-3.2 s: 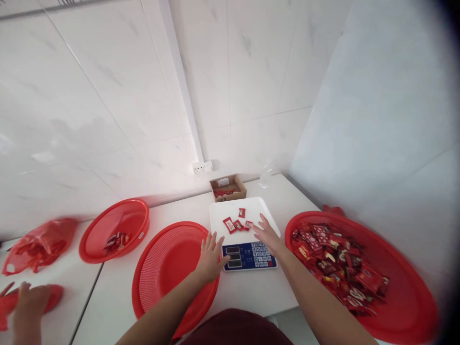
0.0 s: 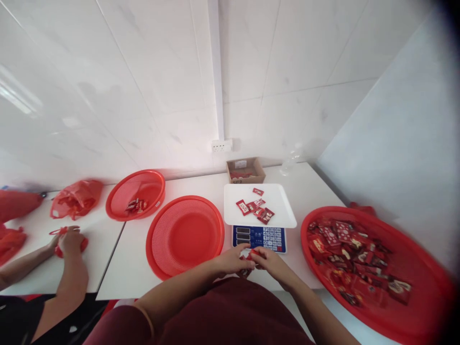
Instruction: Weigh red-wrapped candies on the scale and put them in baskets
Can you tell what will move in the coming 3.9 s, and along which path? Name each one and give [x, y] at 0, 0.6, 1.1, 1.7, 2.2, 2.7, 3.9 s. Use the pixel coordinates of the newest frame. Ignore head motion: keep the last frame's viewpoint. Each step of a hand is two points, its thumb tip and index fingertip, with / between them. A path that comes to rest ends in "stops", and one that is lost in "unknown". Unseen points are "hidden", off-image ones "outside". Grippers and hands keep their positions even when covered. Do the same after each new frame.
handful of red-wrapped candies: [250, 257] [270, 263] [309, 268] [273, 218] [330, 257] [319, 262] [317, 261]
left hand: [258, 267]/[251, 246] [272, 276]/[275, 249] [242, 258]/[243, 234] [221, 251]/[227, 234] [214, 247]/[223, 231] [220, 239]/[224, 222] [273, 215]/[262, 194]
right hand: [249, 254]/[250, 258] [268, 245]/[259, 249] [308, 249]/[305, 254] [272, 205]/[275, 202] [318, 249]/[325, 245] [307, 256]/[315, 249] [307, 255]/[310, 250]

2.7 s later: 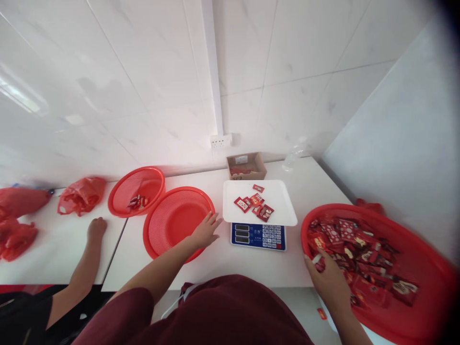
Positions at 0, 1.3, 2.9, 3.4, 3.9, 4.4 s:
small red candy packet: [258, 188] [258, 188] [258, 188] [263, 192] [198, 207] hidden
bunch of red and white candies: [252, 205] [256, 203] [202, 226] [197, 226] stops
handful of red-wrapped candies: [318, 261] [315, 261] [314, 259] [314, 260] [315, 258] [257, 238]
left hand: [218, 236]/[223, 219] [272, 213]/[262, 191] [209, 197]/[208, 191] [261, 198]/[270, 193] [200, 207]/[199, 199] [267, 244]/[265, 242]
right hand: [306, 255]/[315, 247] [306, 253]/[310, 248] [307, 254]/[309, 248] [310, 255]/[311, 248] [311, 252]/[314, 247] [256, 249]/[254, 232]

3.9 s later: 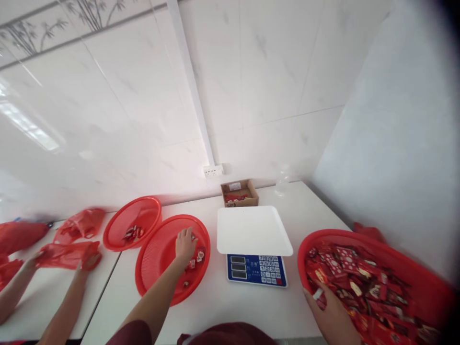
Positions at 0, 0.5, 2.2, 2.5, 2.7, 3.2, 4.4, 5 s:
handful of red-wrapped candies: [319, 297] [253, 273] [237, 227] stops
left hand: [194, 237]/[194, 229] [260, 280]/[260, 278] [242, 264]/[244, 265] [243, 266]/[247, 268] [246, 266]/[249, 269] [239, 266]/[241, 267] [280, 276]/[279, 278] [305, 266]/[319, 277]
right hand: [310, 289]/[315, 282] [248, 286]/[246, 265] [362, 305]/[364, 304] unknown

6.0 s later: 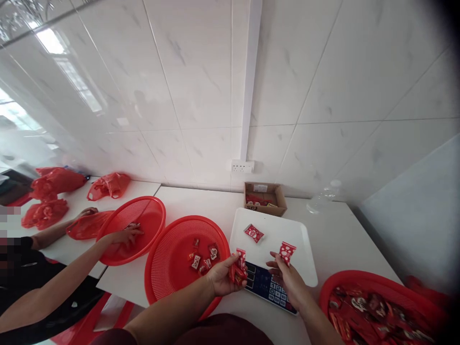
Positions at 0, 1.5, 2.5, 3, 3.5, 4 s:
handful of red-wrapped candies: [254, 233] [254, 233] [254, 233] [254, 233] [254, 233] [257, 223]
handful of mixed red candies: [238, 271] [239, 289] [240, 295] [226, 289] [219, 284] [219, 281]
red packet with white dots: [286, 253] [279, 247] [279, 247] [279, 247] [279, 247] [276, 233]
red packet with white dots: [241, 260] [275, 251] stops
red and yellow candy: hidden [249, 268] [260, 247] [259, 253] [257, 246] [258, 238]
left hand: [239, 251]/[245, 264] [249, 272]/[245, 276] [247, 286]/[247, 273] [233, 276]/[232, 270] [225, 269]/[226, 267] [223, 265]/[224, 265]
right hand: [275, 252]/[268, 253] [255, 267]/[256, 274] [245, 287]/[243, 287] [266, 250]/[266, 243] [252, 245]/[253, 231] [254, 236]/[258, 224]

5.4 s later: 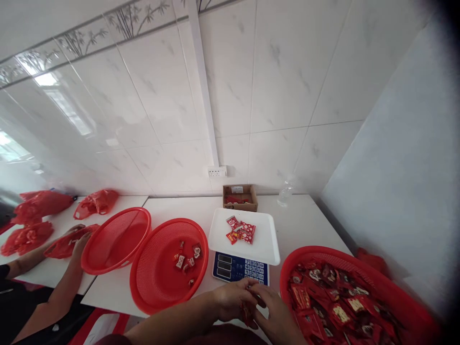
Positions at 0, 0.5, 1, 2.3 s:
handful of mixed red candies: [249, 309] [268, 313] [288, 317] [263, 285]
left hand: [255, 306]/[260, 285] [285, 307]/[289, 286] [263, 268]/[258, 246] [253, 248]/[252, 230]
right hand: [249, 305]/[245, 294] [286, 289]/[260, 285] [283, 294]/[277, 291] [260, 266]/[257, 269]

